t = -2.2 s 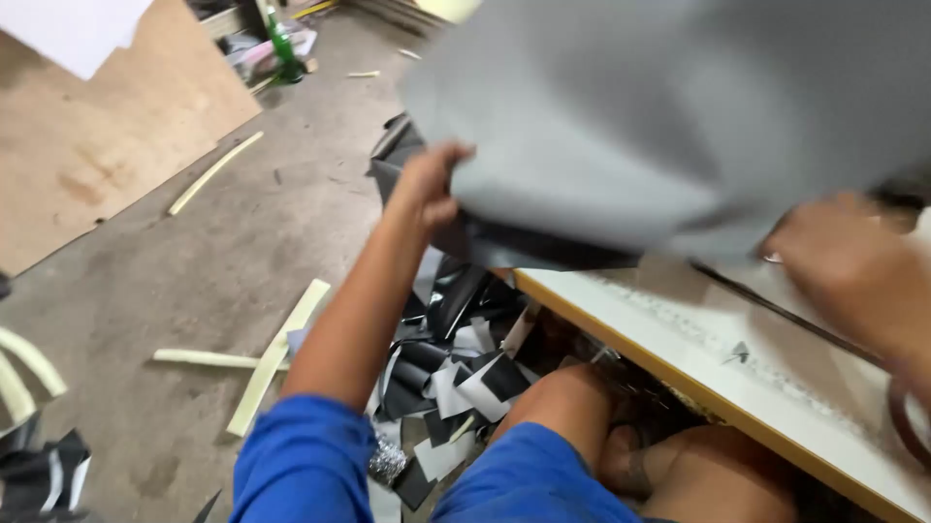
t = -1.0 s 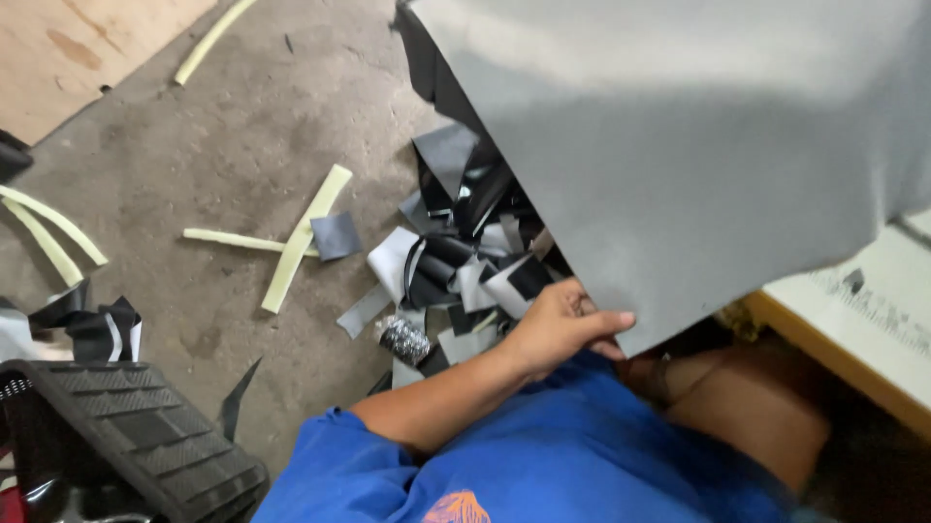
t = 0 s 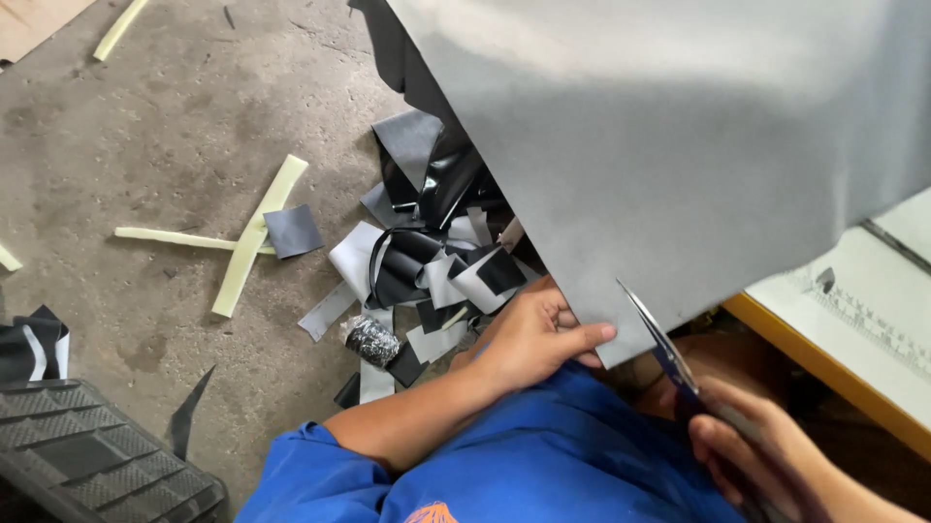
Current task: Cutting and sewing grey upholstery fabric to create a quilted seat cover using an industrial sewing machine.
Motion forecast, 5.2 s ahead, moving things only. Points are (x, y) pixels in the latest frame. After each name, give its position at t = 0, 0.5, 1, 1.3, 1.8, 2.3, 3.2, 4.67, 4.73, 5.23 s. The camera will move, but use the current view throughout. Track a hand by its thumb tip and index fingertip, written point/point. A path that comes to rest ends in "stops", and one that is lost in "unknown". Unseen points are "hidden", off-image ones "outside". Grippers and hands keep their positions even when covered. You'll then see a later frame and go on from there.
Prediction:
grey upholstery fabric sheet: (684, 116) (653, 104) (623, 63) (635, 58) (662, 32) (659, 9) (663, 129) (632, 86) (632, 94) (542, 257)
maroon-handled scissors: (687, 389) (621, 305) (508, 190) (412, 96) (364, 5) outside (735, 407) (465, 164) (450, 138) (308, 120)
grey fabric strip: hidden hidden (584, 305) (562, 279) (515, 232) (467, 283) (543, 299) (527, 315) (529, 314) (552, 321)
grey fabric strip with flared end: hidden hidden hidden hidden hidden hidden hidden (561, 264) (553, 256) (591, 297)
left hand: (612, 334)/(616, 321) (619, 367)/(630, 356) (606, 380)/(628, 352) (611, 395)/(629, 379) (616, 422)/(661, 380) (546, 303)/(542, 274) (637, 336)/(578, 318) (598, 330)/(604, 330) (593, 328)/(602, 324) unknown
right hand: (694, 417)/(655, 407) (635, 330)/(620, 343) (559, 231)/(567, 254) (507, 157)/(538, 209) (431, 79)/(488, 122) (533, 99)/(514, 139) (731, 444)/(716, 441) (491, 180)/(511, 206) (478, 165)/(500, 193) (319, 147)/(362, 173)

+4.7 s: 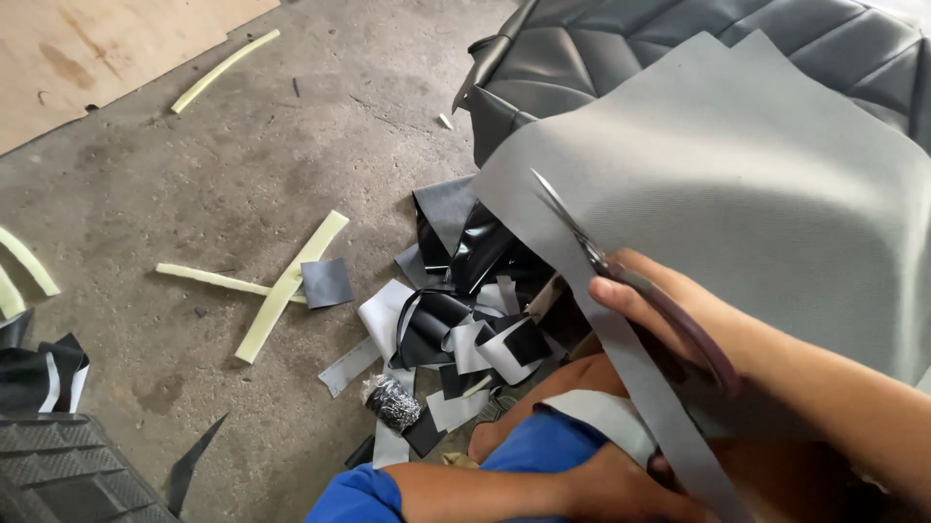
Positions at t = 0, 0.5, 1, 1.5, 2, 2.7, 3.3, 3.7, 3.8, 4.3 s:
grey upholstery fabric sheet: (727, 225) (630, 363) stops
maroon-handled scissors: (611, 272) (500, 262) outside outside outside stops
dark grey quilted seat cover: (640, 44) (640, 44) (640, 44) (640, 44) (640, 44) (640, 44) outside outside outside outside
grey fabric strip: (599, 413) (627, 424) (658, 437) (695, 451) outside (619, 408) hidden hidden hidden hidden
grey fabric strip with flared end: (626, 356) (668, 403) (721, 461) outside outside (671, 432) (889, 490) (849, 462) (877, 490) (865, 484)
right hand: (599, 282)/(608, 304) (486, 266)/(499, 282) outside/(847, 490) outside outside (647, 434)/(641, 425) (912, 423)/(930, 388) (909, 433)/(894, 442) outside outside

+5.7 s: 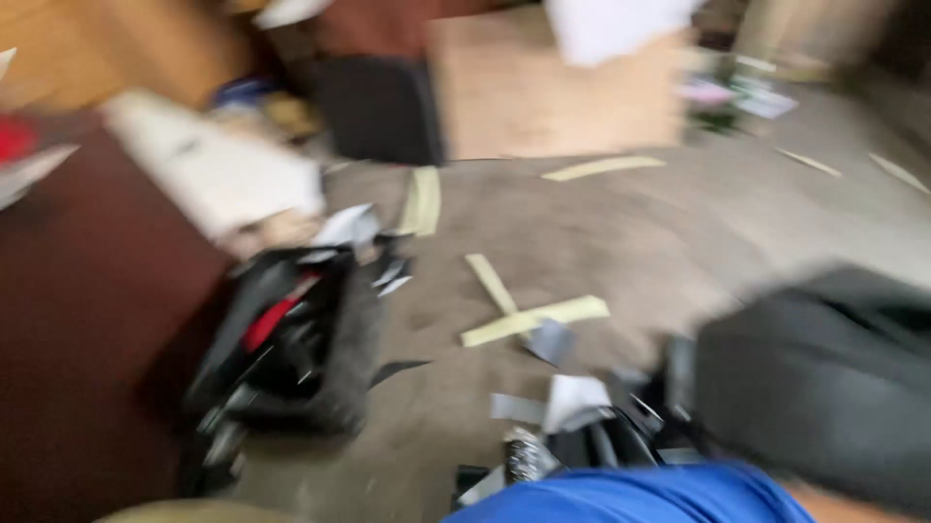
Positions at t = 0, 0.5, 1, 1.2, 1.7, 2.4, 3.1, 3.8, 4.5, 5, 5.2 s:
dark grey quilted seat cover: (822, 385) (833, 351) (843, 324) (826, 369) (929, 392) (863, 375) (873, 374) (877, 421) (880, 410) (880, 414) (888, 416)

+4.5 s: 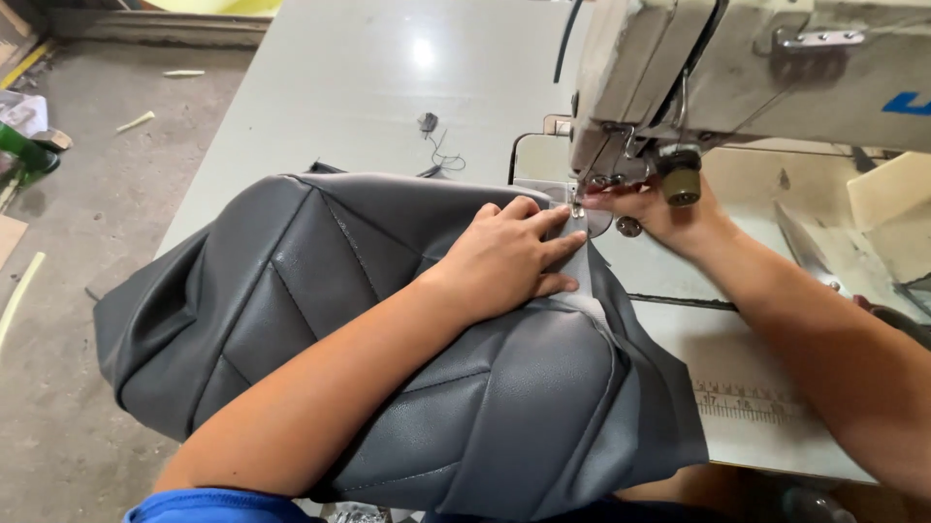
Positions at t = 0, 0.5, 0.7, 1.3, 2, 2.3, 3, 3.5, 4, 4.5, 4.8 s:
dark grey quilted seat cover: (393, 341) (396, 341) (398, 338) (403, 326) (394, 296) (389, 284) (357, 322) (351, 307) (335, 302) (343, 270) (347, 258)
grey fabric strip with flared end: (604, 312) (606, 314) (603, 312) (594, 299) (595, 280) (596, 285) (538, 364) (534, 436) (485, 373) (451, 384) (467, 403)
left hand: (576, 284)/(581, 236) (578, 283)/(585, 236) (579, 284)/(584, 236) (581, 275)/(586, 237) (583, 255)/(565, 234) (580, 245)/(555, 228) (467, 270)/(418, 205) (601, 253)/(613, 222) (580, 232)/(567, 220) (589, 267)/(579, 263) (592, 272)/(585, 268)
right hand: (567, 205)/(588, 181) (701, 153)/(677, 152) (668, 157)/(663, 154) (612, 320)/(600, 304) (619, 306)/(617, 305) (605, 312)/(604, 302) (573, 469)/(520, 368) (608, 427)/(572, 388) (605, 319)/(563, 293) (569, 343)/(539, 325) (595, 354)/(573, 332)

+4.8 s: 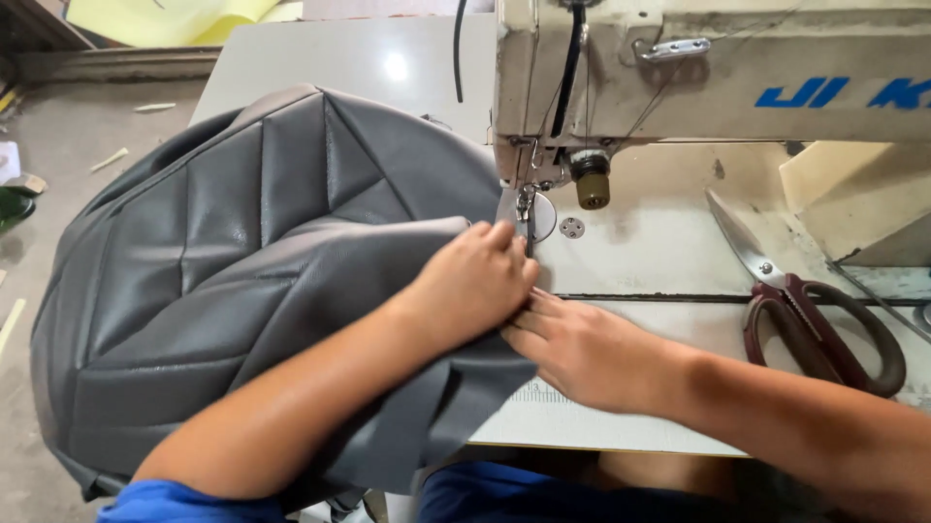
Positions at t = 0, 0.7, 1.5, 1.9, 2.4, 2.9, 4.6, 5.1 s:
dark grey quilted seat cover: (276, 283) (279, 270) (274, 265) (275, 266) (280, 231) (261, 227) (283, 151) (270, 156)
grey fabric strip with flared end: (407, 414) (435, 416) (476, 413) (481, 402) (470, 351) (512, 293) (525, 271) (552, 247)
left hand: (523, 275)/(517, 271) (512, 278)/(517, 269) (515, 274)/(514, 275) (512, 282)/(512, 272) (517, 254)/(504, 269) (422, 331)/(429, 276) (496, 238)/(493, 197) (486, 232)/(474, 230)
right hand: (528, 355)/(507, 336) (521, 365)/(487, 350) (545, 323)/(525, 298) (530, 354)/(509, 329) (496, 329)/(495, 319) (524, 331)/(497, 307) unknown

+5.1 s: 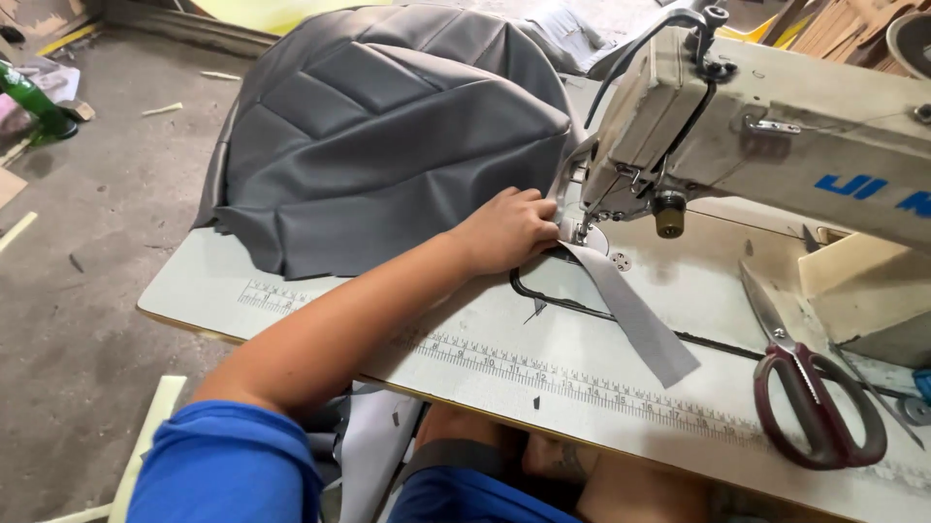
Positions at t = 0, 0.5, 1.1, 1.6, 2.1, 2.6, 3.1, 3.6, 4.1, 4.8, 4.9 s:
maroon-handled scissors: (787, 349) (787, 349) (659, 375) (619, 374) (630, 390) (570, 434) (600, 459) (650, 386) (634, 404) (590, 434) (605, 438)
dark grey quilted seat cover: (393, 138) (355, 178) (355, 199) (355, 207) (350, 236) (334, 283) (329, 272) (343, 254) (344, 253) (344, 268) (345, 265)
grey fabric strip with flared end: (604, 276) (513, 315) (526, 330) (525, 327) (482, 348) (476, 391) (484, 329) (527, 320) (501, 325) (496, 348) (498, 349)
left hand: (556, 246)/(546, 243) (473, 319)/(470, 315) (483, 308)/(483, 323) (488, 321)/(490, 328) (499, 417)/(489, 427) (462, 468)/(459, 484) (511, 508)/(488, 507) (514, 339)/(517, 344) (464, 396)/(472, 375) (472, 405)/(486, 394) (495, 421)/(489, 399)

